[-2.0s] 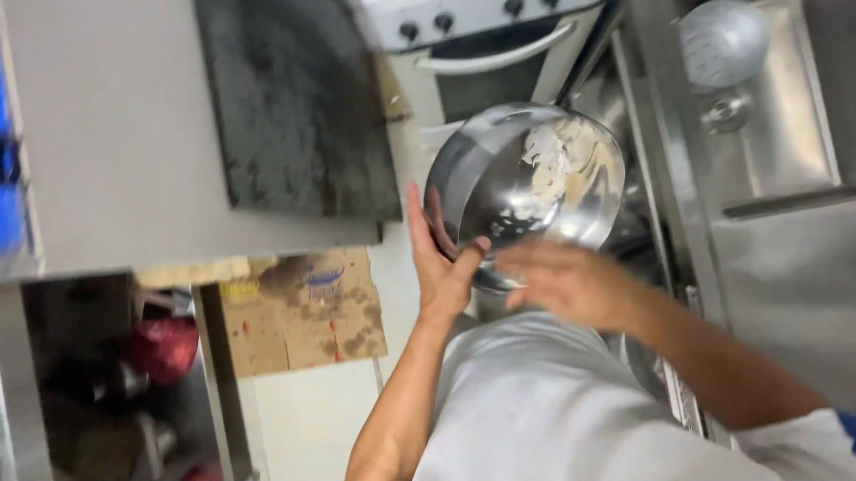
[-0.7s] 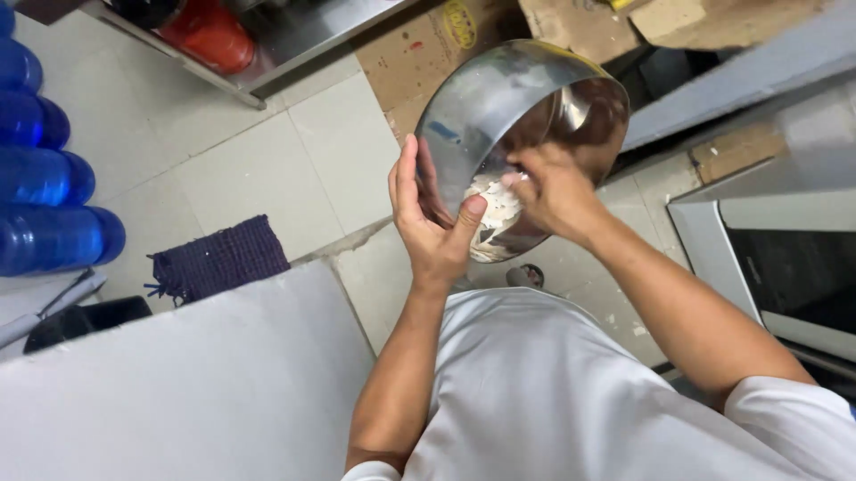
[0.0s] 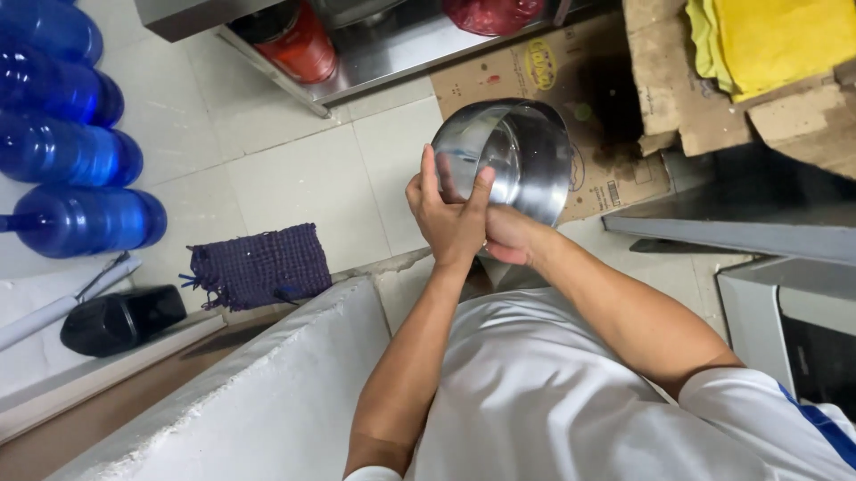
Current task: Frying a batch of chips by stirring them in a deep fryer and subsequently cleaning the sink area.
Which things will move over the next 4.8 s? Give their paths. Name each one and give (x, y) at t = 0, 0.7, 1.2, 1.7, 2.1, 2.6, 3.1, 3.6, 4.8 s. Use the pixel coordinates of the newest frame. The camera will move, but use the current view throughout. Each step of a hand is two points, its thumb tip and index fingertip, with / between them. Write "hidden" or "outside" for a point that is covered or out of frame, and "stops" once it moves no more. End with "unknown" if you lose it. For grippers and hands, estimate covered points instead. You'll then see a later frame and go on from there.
stainless steel pot: (506, 160) (499, 22) (476, 43) (452, 79) (457, 81) (458, 88) (462, 68) (454, 47) outside
handful of white food scraps: (560, 202) (487, 85) outside hidden hidden hidden hidden hidden hidden
small white food crumbs: hidden hidden (497, 51) (471, 79) (475, 80) (474, 88) (481, 65) (462, 54) hidden
left hand: (493, 172)/(427, 146) (466, 39)/(420, 40) (445, 50)/(414, 57) (424, 90)/(404, 97) (430, 91)/(410, 97) (432, 98)/(412, 104) (438, 81)/(416, 86) (456, 62)/(416, 59) (416, 28)/(369, 13)
right hand: (452, 210)/(444, 215) (472, 54)/(466, 74) outside outside outside outside (486, 17)/(483, 16) (475, 52)/(471, 47) (428, 76)/(435, 77)

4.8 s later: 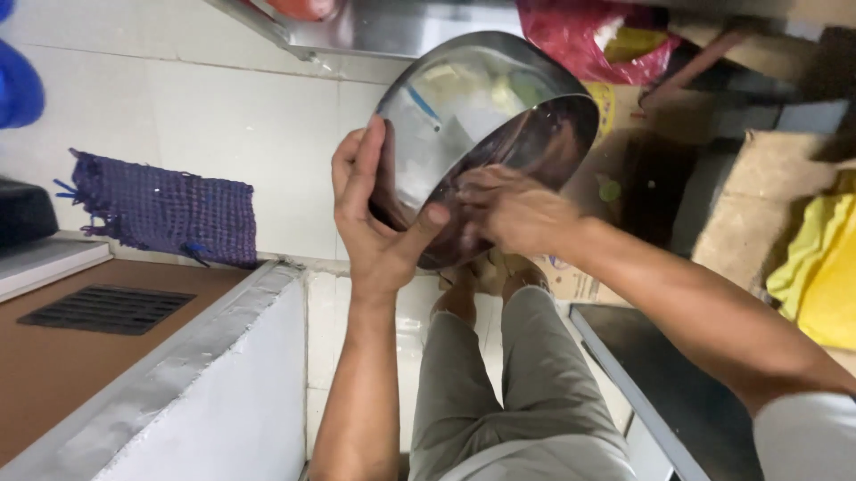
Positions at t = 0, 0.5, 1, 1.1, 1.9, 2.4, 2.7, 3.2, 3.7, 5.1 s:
stainless steel pot: (479, 140) (472, 140) (478, 173) (481, 171) (465, 210) (474, 232) (517, 243) (512, 476) outside outside
small white food crumbs: hidden (476, 176) (538, 141) (546, 136) (656, 74) hidden hidden hidden hidden hidden
left hand: (451, 209)/(376, 116) (453, 217)/(373, 143) (466, 196)/(399, 158) (468, 195)/(403, 160) (428, 213)/(390, 198) (418, 249)/(387, 232) (463, 273)/(422, 244) outside (500, 475)/(484, 453) outside
right hand: (446, 219)/(457, 217) (513, 155)/(518, 151) (443, 264)/(438, 268) (442, 264)/(433, 262) (664, 79)/(660, 64) (692, 67)/(697, 63) (568, 372)/(556, 332) outside outside outside

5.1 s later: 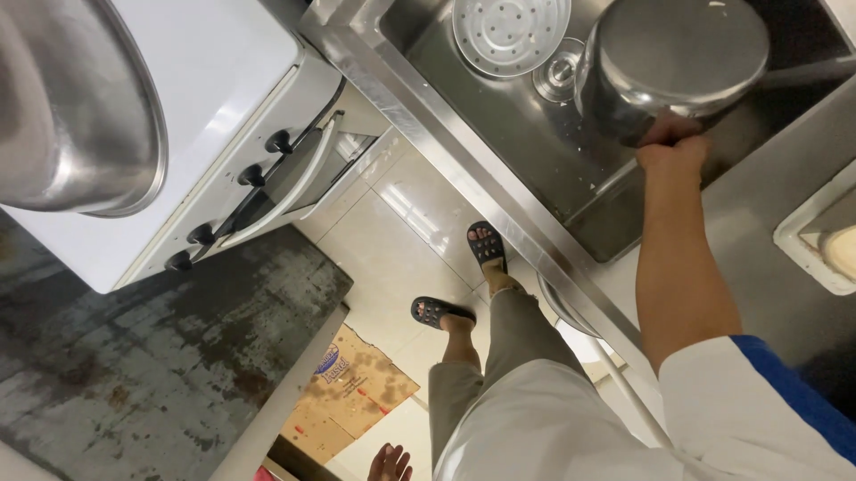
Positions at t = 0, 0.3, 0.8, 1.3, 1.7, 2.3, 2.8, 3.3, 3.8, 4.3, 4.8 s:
stainless steel pot: (673, 64) (673, 84) (739, 305) (756, 346) (735, 322) stops
perforated steamer insert: (510, 27) (510, 27) (510, 27) (510, 27) (510, 27) (579, 88) (787, 377) (740, 333) (776, 358) hidden hidden
left hand: (387, 445)/(390, 446) (387, 409)/(383, 406) (392, 353)/(389, 344) (346, 348)/(350, 345) (353, 391)/(358, 389) (375, 398)/(381, 401) (343, 369)/(348, 365) (359, 441)/(361, 434) (362, 469)/(363, 456) outside outside
right hand: (691, 129)/(696, 130) (731, 103)/(702, 84) outside/(851, 338) (673, 378)/(683, 385) (532, 145)/(535, 112) (602, 162)/(600, 162) (717, 410)/(723, 408) (699, 370)/(709, 369) (708, 390)/(757, 402) (428, 354)/(414, 331) (364, 454)/(353, 428)

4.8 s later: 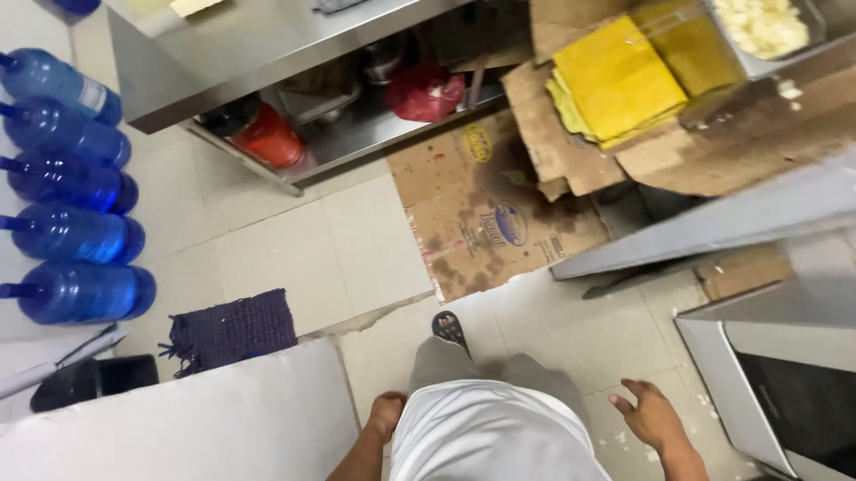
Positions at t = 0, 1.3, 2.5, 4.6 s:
grey checked cloth: (341, 5) outside outside outside
left hand: (404, 404)/(413, 393) (287, 211)/(290, 214) outside outside
right hand: (611, 394)/(622, 379) (357, 33)/(365, 16) outside outside

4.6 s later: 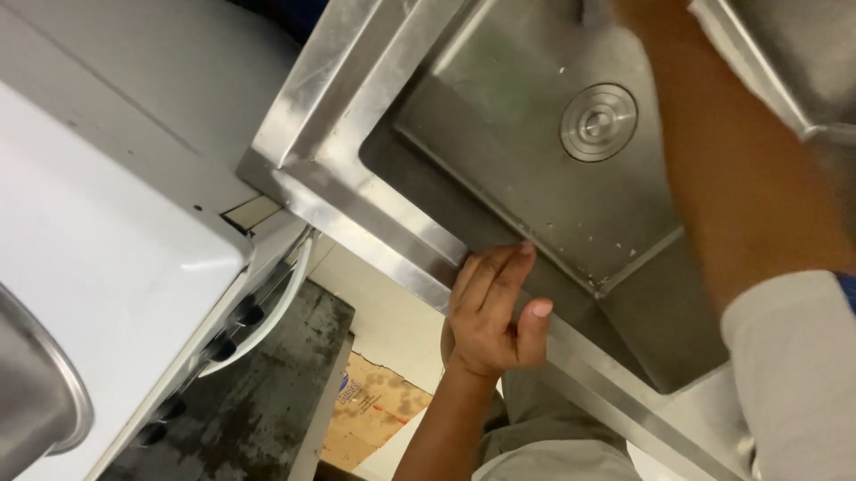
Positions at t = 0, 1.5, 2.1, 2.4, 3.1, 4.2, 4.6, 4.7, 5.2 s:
grey checked cloth: (598, 11) (554, 212) (526, 171) (659, 216) (596, 295) (632, 459) (612, 278) (625, 274) (600, 288)
left hand: (538, 306)/(532, 256) (522, 322)/(503, 272) (523, 312)/(509, 266) (521, 312)/(508, 270) (525, 312)/(511, 266) (551, 311)/(541, 279) (534, 292)/(515, 271) (528, 289)/(509, 264) (520, 285)/(506, 258)
right hand: (584, 22)/(593, 16) (554, 241)/(533, 217) (532, 216)/(509, 194) (677, 251)/(650, 209) (582, 294)/(579, 270) outside/(658, 417) (583, 276)/(583, 263) (590, 286)/(592, 280) (574, 271)/(589, 259)

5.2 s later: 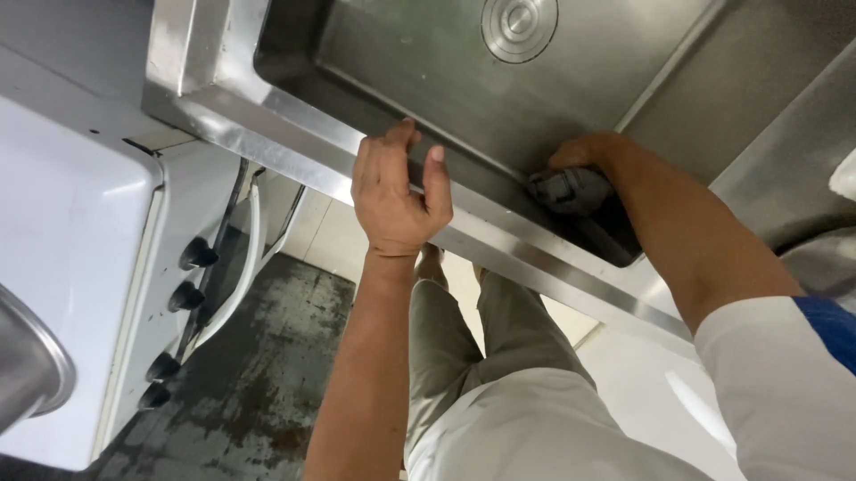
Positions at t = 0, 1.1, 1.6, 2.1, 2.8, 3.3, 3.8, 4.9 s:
grey checked cloth: (568, 190) (643, 107) (607, 168) (654, 366) (531, 276) (650, 55) (600, 101) (644, 254)
left hand: (435, 149)/(418, 129) (438, 158)/(427, 141) (440, 149)/(425, 130) (440, 156)/(428, 142) (483, 199)/(500, 148) (414, 111)/(363, 59) (421, 133)/(389, 95) (426, 145)/(405, 100)
right hand: (538, 177)/(555, 167) (592, 148)/(584, 124) (547, 184)/(553, 192) (617, 350)/(613, 327) (559, 244)/(569, 171) (645, 52)/(683, 43) (562, 184)/(552, 186) (626, 353)/(603, 334)

